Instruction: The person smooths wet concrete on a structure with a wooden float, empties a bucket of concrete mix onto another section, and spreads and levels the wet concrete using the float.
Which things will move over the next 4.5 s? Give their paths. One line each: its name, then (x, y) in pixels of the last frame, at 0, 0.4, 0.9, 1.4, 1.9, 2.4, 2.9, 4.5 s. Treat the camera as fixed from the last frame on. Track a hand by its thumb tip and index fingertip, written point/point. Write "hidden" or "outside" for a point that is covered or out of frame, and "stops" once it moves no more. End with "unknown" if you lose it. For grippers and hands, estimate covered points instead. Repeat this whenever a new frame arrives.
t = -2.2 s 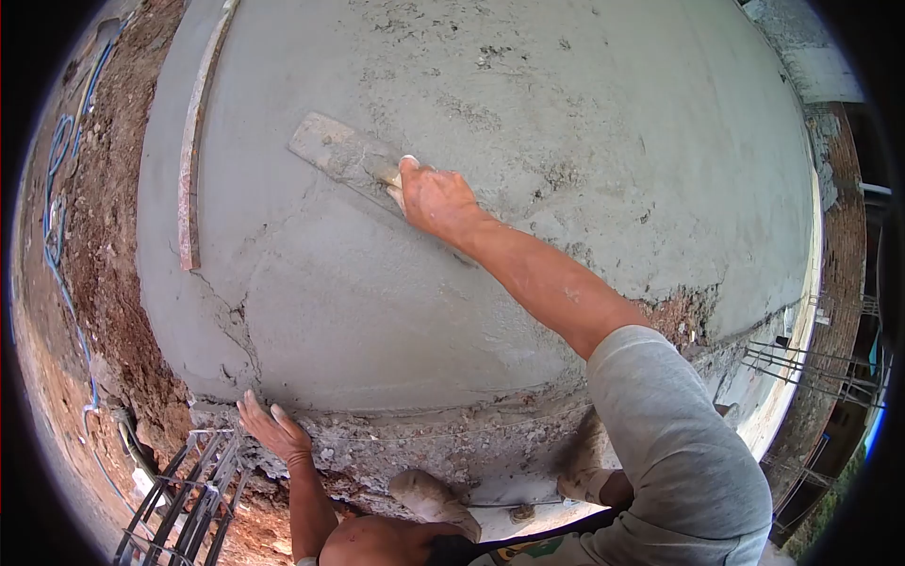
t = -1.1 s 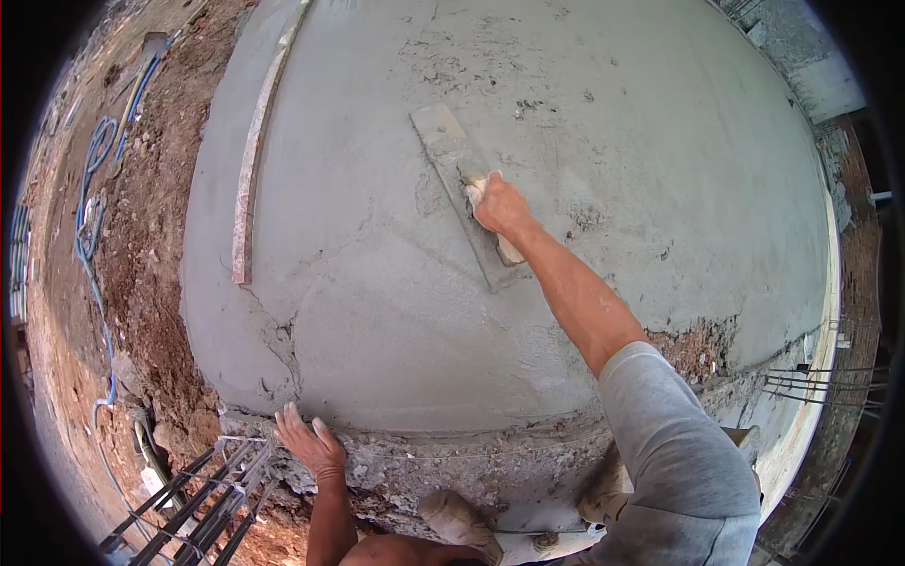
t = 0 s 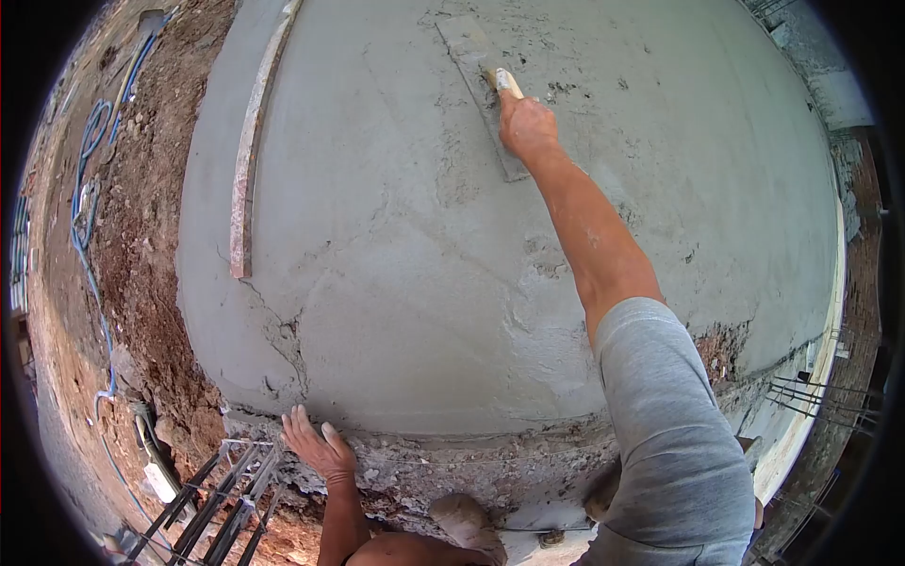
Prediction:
wooden-handled concrete float: (488, 92) (618, 140) (532, 98) (431, 175) (397, 370) (529, 414) (531, 400) (380, 307)
right hand: (508, 108)/(509, 101) (630, 164)/(636, 150) (544, 115)/(558, 93) (465, 192)/(456, 161) (475, 390)/(461, 381) (581, 425)/(572, 416) (547, 413)/(557, 388) (387, 307)/(407, 285)

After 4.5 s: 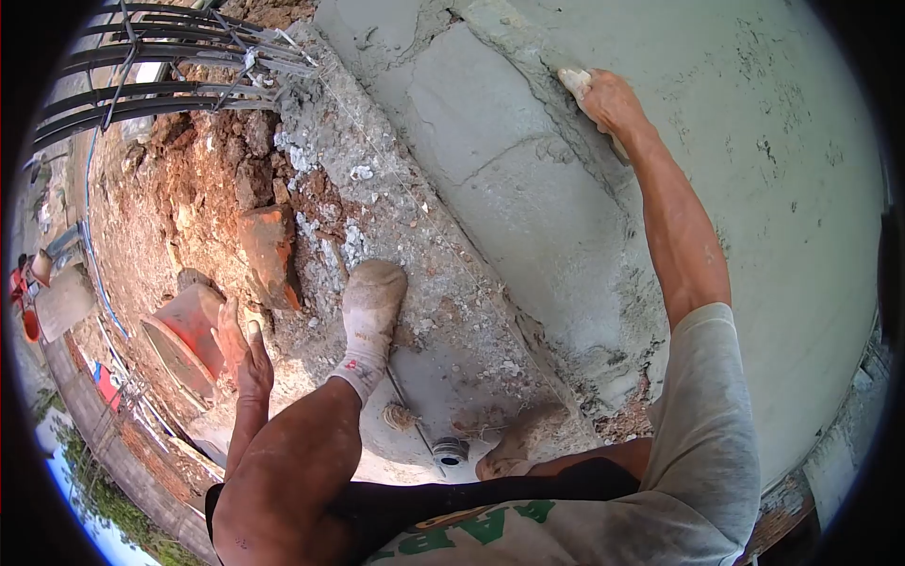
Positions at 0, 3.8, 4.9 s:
wooden-handled concrete float: (554, 74) (620, 240) (619, 302)
right hand: (567, 76)/(585, 89) (639, 287)/(660, 274) (642, 325)/(648, 309)

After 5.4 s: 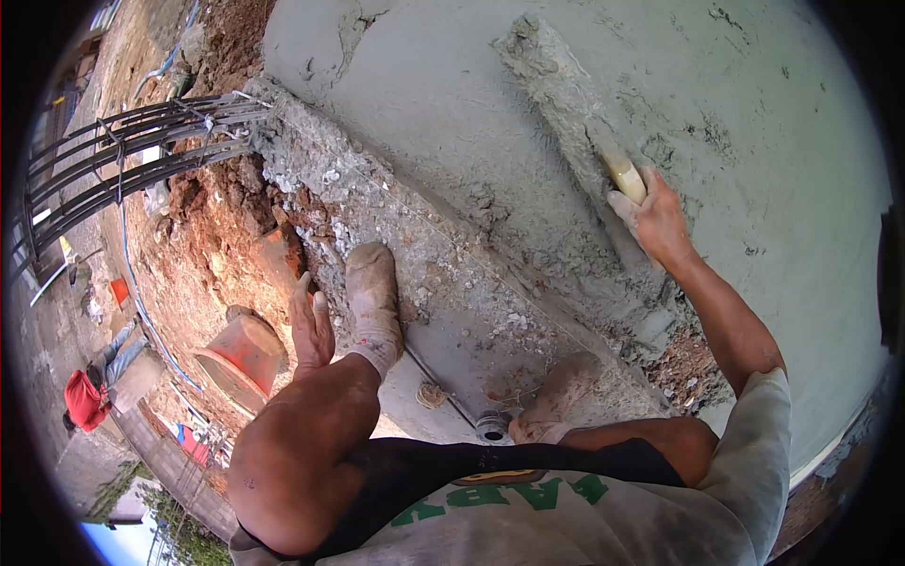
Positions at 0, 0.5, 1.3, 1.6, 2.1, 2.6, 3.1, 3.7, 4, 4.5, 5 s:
wooden-handled concrete float: (594, 146) (635, 176) (405, 56) (414, 51) (455, 71) (521, 103) (536, 115) (577, 144) (595, 161) (610, 163) (623, 194)
right hand: (612, 193)/(634, 178) (672, 247)/(681, 216) (393, 70)/(415, 70) (398, 71)/(426, 66) (423, 90)/(442, 92) (479, 126)/(496, 131) (499, 133)/(516, 137) (539, 170)/(552, 174) (558, 179)/(569, 183) (573, 181)/(583, 183) (588, 208)/(596, 209)

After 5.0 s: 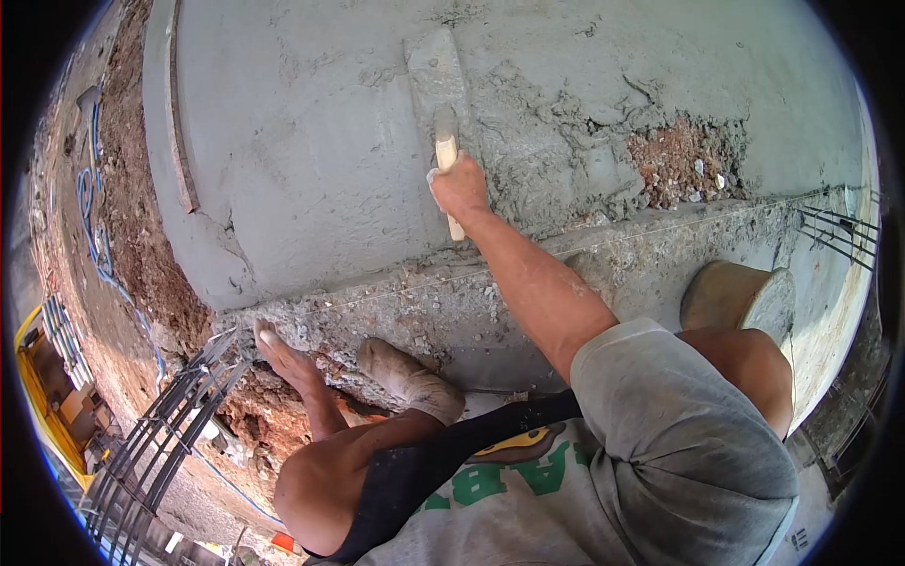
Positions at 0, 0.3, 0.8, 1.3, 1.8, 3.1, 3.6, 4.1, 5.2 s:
wooden-handled concrete float: (445, 133) (466, 124) (516, 117) (567, 107) (594, 109) (549, 130) (454, 148) (392, 151) (415, 130)
left hand: (266, 337)/(260, 322) (274, 333)/(269, 319) (272, 324)/(267, 311) (275, 325)/(271, 312) (285, 341)/(280, 325) (267, 320)/(264, 305) (261, 325)/(259, 311) stops
right hand: (435, 171)/(448, 163) (456, 162)/(467, 154) (512, 152)/(519, 148) (570, 134)/(576, 134) (588, 134)/(590, 139) (552, 155)/(554, 159) (454, 170)/(458, 172) (386, 183)/(400, 177) (426, 155)/(430, 156)

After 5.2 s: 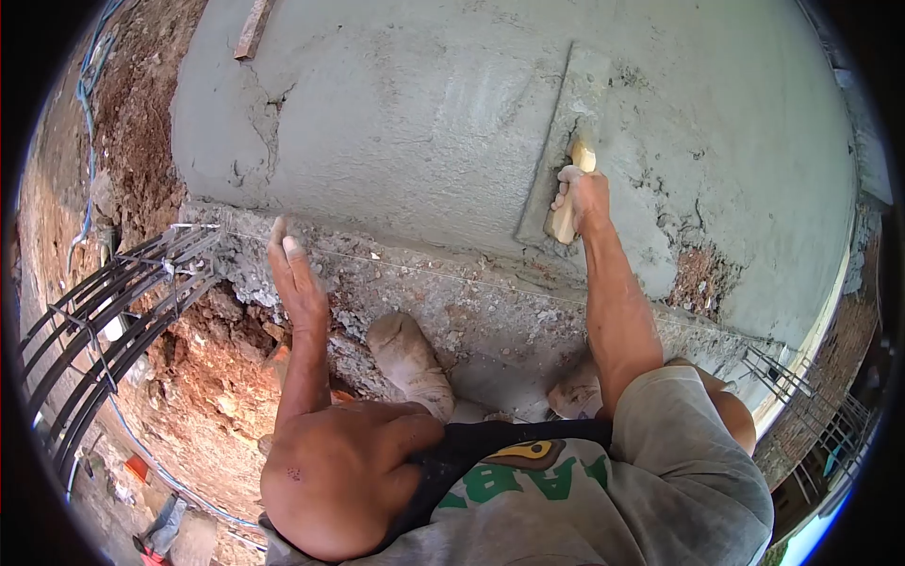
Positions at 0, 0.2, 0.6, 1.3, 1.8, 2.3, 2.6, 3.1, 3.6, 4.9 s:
wooden-handled concrete float: (568, 147) (501, 117) (373, 171) (618, 227) (417, 105) (370, 156) (375, 205) (427, 81) (566, 132) (370, 199)
left hand: (288, 243)/(280, 221) (272, 260)/(266, 241) (260, 270)/(252, 251) (318, 249)/(299, 228) (244, 303)/(227, 285) (223, 313)/(214, 295) (227, 305)/(213, 288) unknown
right hand: (565, 175)/(564, 177) (500, 145)/(503, 144) (420, 187)/(417, 177) (665, 268)/(660, 245) (460, 186)/(467, 143) (419, 227)/(423, 192) (427, 241)/(422, 211) (425, 151)/(436, 122) (539, 163)/(544, 148) (410, 216)/(421, 199)

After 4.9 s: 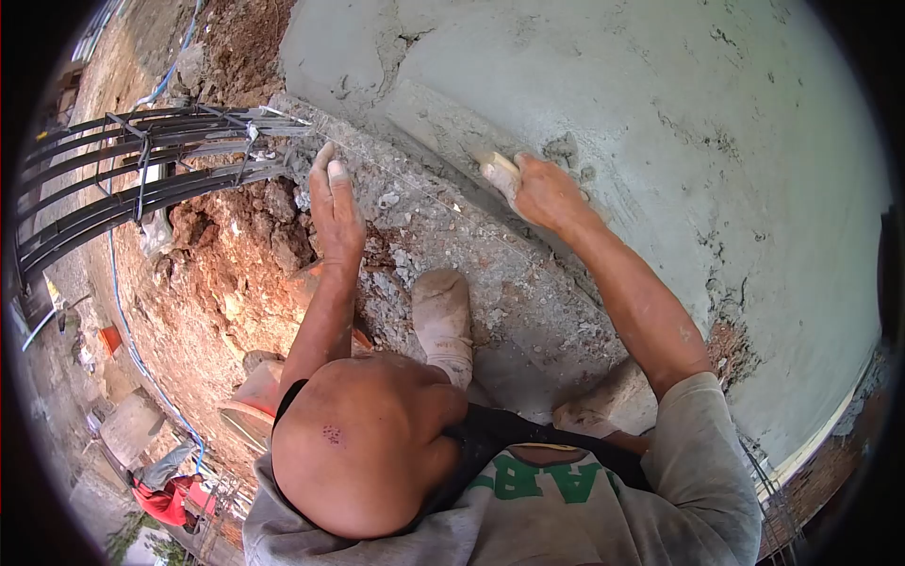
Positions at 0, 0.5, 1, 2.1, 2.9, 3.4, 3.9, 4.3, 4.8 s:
wooden-handled concrete float: (478, 153) (524, 203) (659, 262) (712, 150) (545, 203) (649, 217) (737, 193) (597, 135) (651, 211)
left hand: (334, 166)/(329, 146) (345, 178)/(338, 158) (383, 174)/(369, 152) (386, 183)/(371, 159) (376, 187)/(362, 166) (458, 172)/(439, 146) (431, 193)/(412, 168) (421, 167)/(404, 147) (420, 113)/(403, 98)
right hand: (511, 181)/(523, 172) (552, 228)/(559, 217) (681, 297)/(689, 282) (725, 158)/(711, 174) (570, 227)/(577, 217) (664, 247)/(674, 238) (747, 206)/(736, 210) (626, 161)/(619, 155) (662, 234)/(666, 230)

